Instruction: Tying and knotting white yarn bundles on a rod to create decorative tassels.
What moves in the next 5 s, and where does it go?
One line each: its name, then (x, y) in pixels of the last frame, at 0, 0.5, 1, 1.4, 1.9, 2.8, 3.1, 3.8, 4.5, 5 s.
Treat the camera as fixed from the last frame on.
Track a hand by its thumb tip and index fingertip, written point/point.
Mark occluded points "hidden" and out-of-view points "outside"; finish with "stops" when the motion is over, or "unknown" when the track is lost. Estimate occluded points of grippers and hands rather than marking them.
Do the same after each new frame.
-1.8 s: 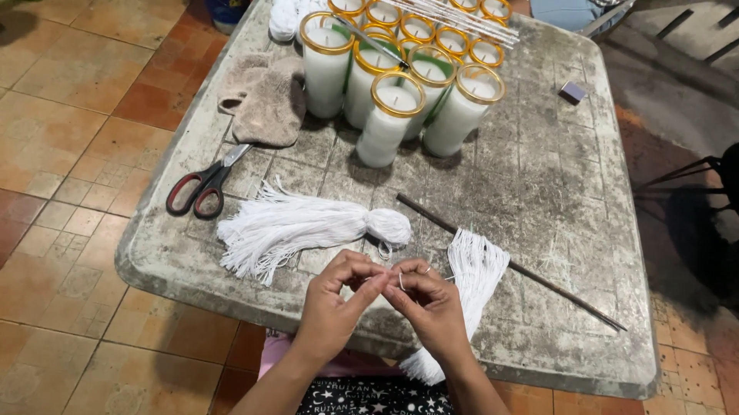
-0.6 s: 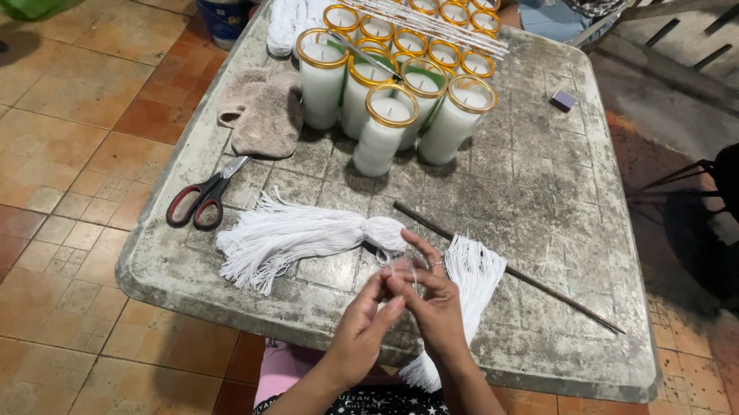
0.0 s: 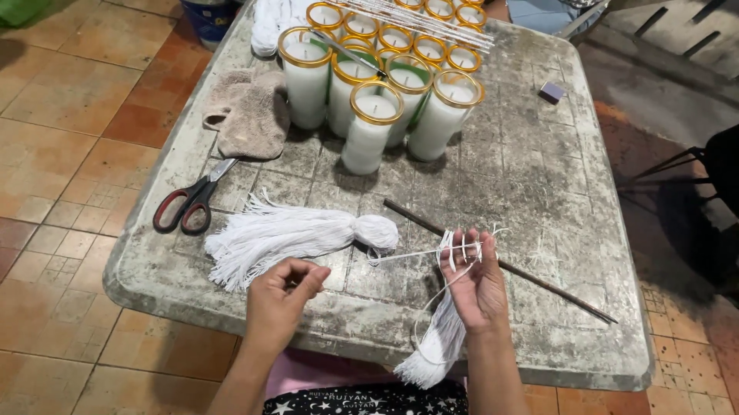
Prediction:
white yarn strands: (445, 254) (470, 281) (393, 270) (380, 290) (376, 287) (394, 285) (398, 289) (386, 281) (385, 286) (387, 280)
left hand: (322, 272)/(321, 280) (305, 256)/(309, 260) (372, 276)/(378, 273) (375, 289)/(386, 294) (376, 279)/(375, 283) (381, 281)/(386, 269) (390, 281)/(395, 262) (367, 272)/(360, 267) (374, 289)/(374, 282) (379, 280)/(380, 270)
right hand: (487, 240)/(484, 239) (531, 252)/(530, 247) (377, 279)/(373, 274) (379, 288)/(371, 283) (397, 275)/(396, 273) (402, 278)/(402, 279) (402, 276)/(398, 277) (390, 275)/(394, 285) (392, 282)/(377, 267) (375, 296)/(380, 298)

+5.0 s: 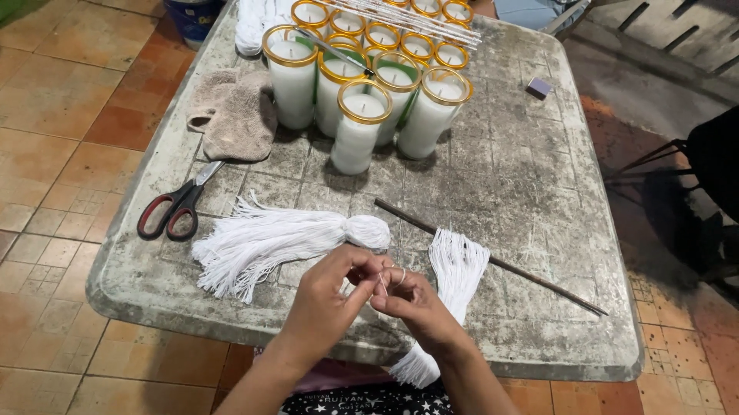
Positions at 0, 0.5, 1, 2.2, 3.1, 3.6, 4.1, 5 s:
white yarn strands: (386, 282) (406, 276) (418, 290) (401, 252) (464, 365) (421, 281) (374, 287) (377, 284)
left hand: (377, 283)/(378, 273) (402, 294)/(399, 271) (384, 323)/(380, 330) (369, 242)/(376, 229) (362, 251)/(376, 230) (357, 282)/(372, 272) (320, 295)/(319, 289) (301, 285)/(296, 290)
right hand: (374, 299)/(379, 301) (427, 249)/(390, 240) (450, 250)/(426, 250) (390, 255)/(394, 248) (441, 338)/(435, 339) (469, 269)/(479, 285) (376, 294)/(390, 288) (347, 298)/(352, 293)

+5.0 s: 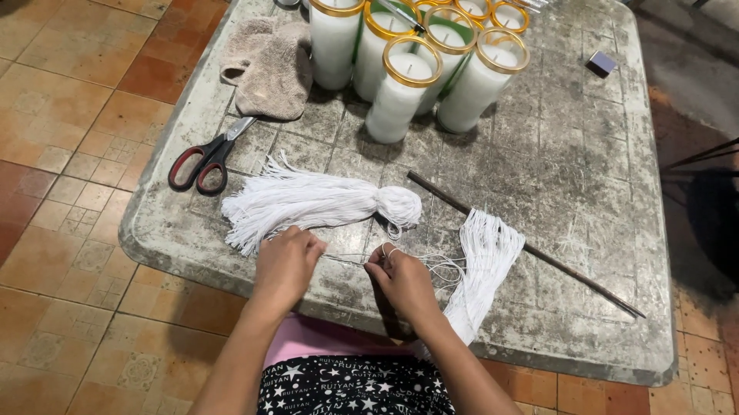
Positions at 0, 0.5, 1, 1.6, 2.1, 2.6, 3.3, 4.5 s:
white yarn strands: (398, 261) (395, 252) (453, 248) (414, 255) (405, 275) (439, 256) (431, 292) (437, 261)
left hand: (321, 253)/(316, 258) (359, 253)/(353, 245) (350, 246)/(360, 256) (385, 263)/(385, 254) (405, 278)/(403, 276) (417, 281)/(421, 281) (432, 298)/(442, 283) (426, 277)/(430, 260)
right hand: (366, 272)/(372, 267) (358, 263)/(362, 257) (506, 223)/(507, 227) (392, 259)/(390, 248) (411, 290)/(410, 283) (438, 256)/(436, 247) (451, 293)/(458, 282) (436, 264)/(435, 275)

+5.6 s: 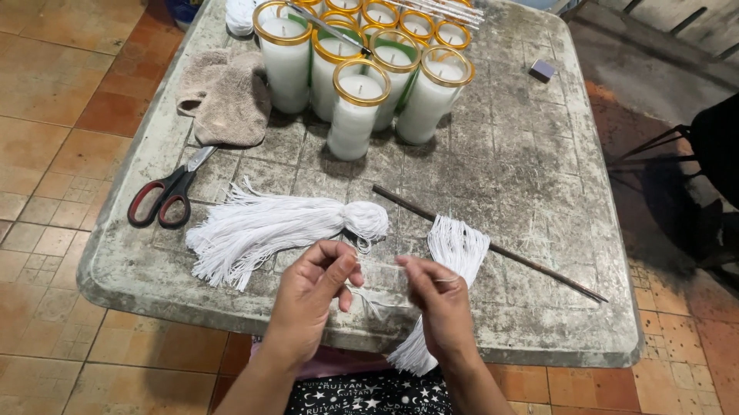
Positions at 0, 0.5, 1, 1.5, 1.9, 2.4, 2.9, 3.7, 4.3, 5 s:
white yarn strands: (383, 290) (404, 277) (385, 296) (397, 266) (399, 269) (388, 281) (396, 248) (401, 261) (424, 320) (391, 268)
left hand: (352, 261)/(354, 262) (376, 265)/(370, 269) (390, 265)/(384, 266) (381, 264)/(384, 233) (392, 280)/(395, 282) (309, 314)/(308, 334) (357, 241)/(361, 235) (353, 233)/(360, 223) (358, 229)/(375, 222) (299, 278)/(302, 269)
right hand: (411, 270)/(402, 265) (446, 239)/(444, 244) (393, 272)/(394, 271) (426, 243)/(388, 239) (417, 251)/(371, 237) (460, 229)/(439, 225) (376, 254)/(380, 241) (392, 262)/(395, 259) (410, 323)/(427, 329) (447, 250)/(451, 247)

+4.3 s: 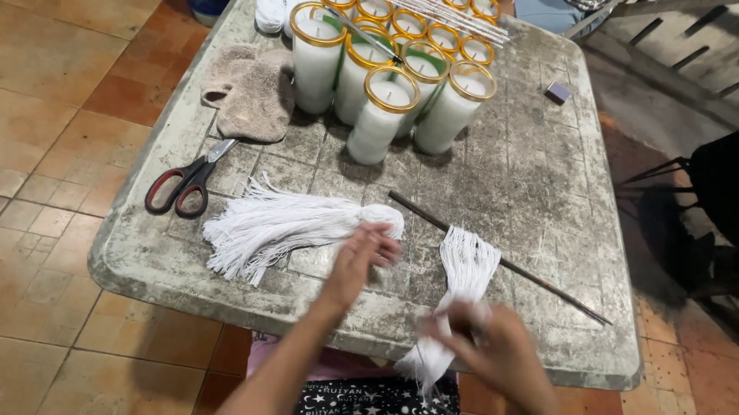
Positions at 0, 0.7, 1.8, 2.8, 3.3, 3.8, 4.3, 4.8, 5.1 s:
white yarn strands: (445, 334) (405, 278) (401, 280) (383, 289) (460, 273) (403, 276) (415, 298) (409, 289) (433, 278)
left hand: (381, 237)/(396, 231) (314, 281)/(317, 272) (303, 281)/(298, 284) (343, 286)/(338, 280) (368, 275)/(382, 290) (367, 278)/(361, 274) (406, 309)/(415, 308) (416, 305)/(412, 292) (432, 302)/(419, 291)
right hand: (430, 336)/(447, 343) (461, 264)/(465, 261) (466, 270)/(472, 270) (363, 305)/(374, 295) (499, 239)/(502, 265) (418, 279)/(423, 277) (404, 309)/(403, 293) (426, 283)/(428, 279) (427, 284)/(431, 276)

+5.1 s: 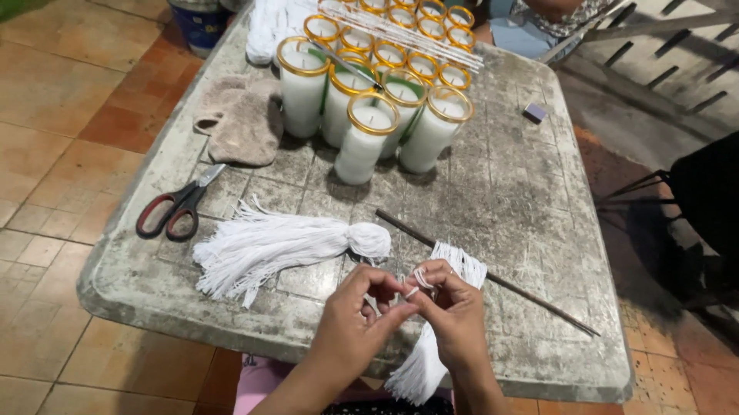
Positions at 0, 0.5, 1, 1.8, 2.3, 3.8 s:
white yarn strands: (413, 286) (411, 286) (406, 297) (393, 298) (393, 293) (388, 303)
left hand: (412, 308)/(400, 298) (399, 298)/(404, 290) (387, 286)/(386, 290) (384, 284)/(385, 289) (379, 281)/(382, 285) (381, 278)/(378, 285)
right hand: (409, 293)/(413, 285) (407, 299)/(406, 296) (468, 271)/(464, 269) (409, 300)/(406, 303) (409, 299)/(403, 294) (388, 301)/(383, 303)

